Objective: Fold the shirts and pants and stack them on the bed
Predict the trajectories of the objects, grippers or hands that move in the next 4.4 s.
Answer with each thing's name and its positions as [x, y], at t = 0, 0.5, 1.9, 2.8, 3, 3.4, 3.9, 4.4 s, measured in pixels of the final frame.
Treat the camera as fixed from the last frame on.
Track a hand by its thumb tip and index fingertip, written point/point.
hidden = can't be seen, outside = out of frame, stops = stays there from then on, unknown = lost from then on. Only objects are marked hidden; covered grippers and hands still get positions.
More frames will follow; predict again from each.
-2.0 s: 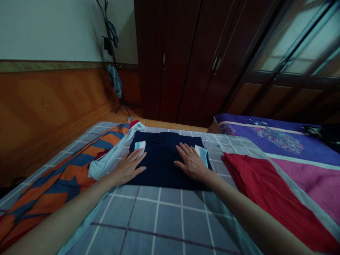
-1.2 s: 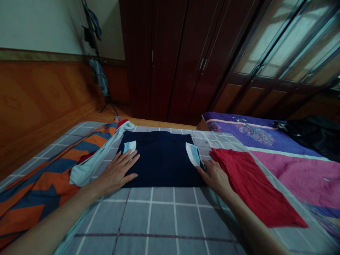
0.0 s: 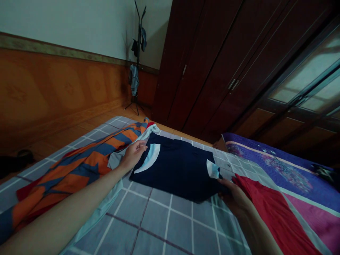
navy shirt with light blue cuffs: [176, 168] [163, 157] [187, 205] [185, 196] [186, 197] [186, 197] [186, 197] [191, 200]
left hand: [147, 146]/[147, 143] [143, 144]/[144, 145] [160, 171]/[160, 173] [156, 165]/[156, 159] [161, 175]/[159, 167] [166, 188]/[159, 180] [158, 182]/[155, 178] [186, 183]/[191, 180]
right hand: [217, 179]/[218, 180] [143, 161]/[143, 156] [231, 216]/[223, 207] outside/[168, 226] outside/[170, 222] [176, 254]/[171, 221] outside/[169, 223] outside/[166, 224]

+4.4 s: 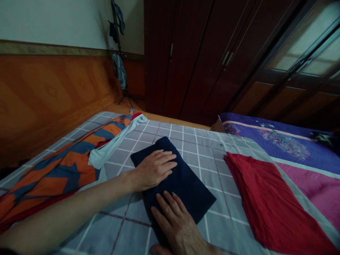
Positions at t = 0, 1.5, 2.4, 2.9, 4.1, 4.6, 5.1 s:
navy shirt with light blue cuffs: [175, 184] [172, 181] [170, 181] [169, 176] [169, 176] [166, 176] [169, 186]
left hand: [169, 169]/[176, 164] [147, 154]/[145, 152] [152, 145]/[152, 144] [175, 168]/[178, 153] [162, 151]/[161, 140] [152, 149]/[150, 148] [158, 148]/[154, 148]
right hand: [155, 251]/[150, 210] [160, 227]/[152, 209] [153, 245]/[153, 208] [164, 224]/[164, 192] [162, 230]/[165, 187] [169, 220]/[171, 185] [198, 191]/[202, 193]

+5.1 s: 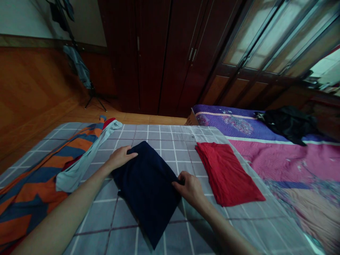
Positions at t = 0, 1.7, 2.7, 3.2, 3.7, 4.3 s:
navy shirt with light blue cuffs: [148, 188] [244, 177] [224, 167] stops
orange and blue striped shirt: [40, 181] [40, 181] [40, 181] [40, 181] [40, 181] [18, 200]
left hand: [137, 153]/[133, 153] [214, 159]/[217, 149] [127, 180]/[133, 167] [126, 183]/[132, 170] [103, 161]/[109, 157] [35, 151]/[40, 160]
right hand: [176, 182]/[179, 183] [260, 191]/[258, 191] unknown

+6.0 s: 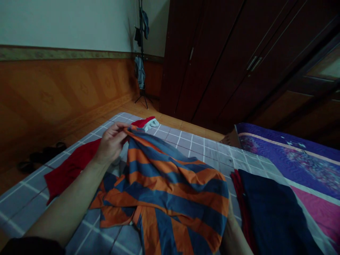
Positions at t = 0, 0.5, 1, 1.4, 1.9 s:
orange and blue striped shirt: [170, 195] [165, 199] [164, 177] [164, 175] [164, 172]
left hand: [131, 133]/[131, 131] [141, 146]/[139, 145] [142, 105]/[142, 104] [150, 158]/[150, 162] [128, 204]/[132, 208]

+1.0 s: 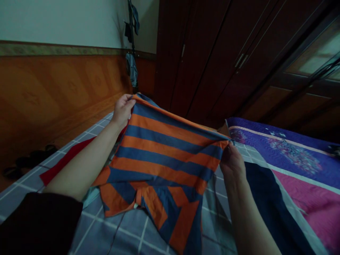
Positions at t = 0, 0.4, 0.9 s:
left hand: [137, 100]/[137, 99] [147, 151]/[147, 154] [129, 193]/[133, 197]
right hand: [226, 142]/[222, 142] [185, 194]/[186, 180] [218, 181]/[217, 182]

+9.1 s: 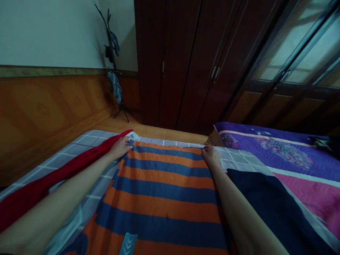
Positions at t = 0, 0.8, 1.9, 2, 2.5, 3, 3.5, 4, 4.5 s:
orange and blue striped shirt: [162, 205] [157, 246] [152, 251] [153, 248] [159, 235] stops
pale blue garment: [66, 216] [66, 216] [66, 216] [66, 216] [66, 216] [47, 208] [58, 203] [46, 212] [46, 188]
loose red garment: [58, 177] [58, 177] [58, 177] [58, 177] [58, 177] [58, 177] [46, 184] [52, 174] [60, 168]
left hand: [132, 146]/[131, 139] [87, 234]/[75, 236] outside outside outside/[51, 251] outside [40, 215]/[67, 192] [83, 166]/[97, 158] [115, 150]/[117, 143]
right hand: [202, 148]/[205, 149] [196, 190]/[197, 173] unknown

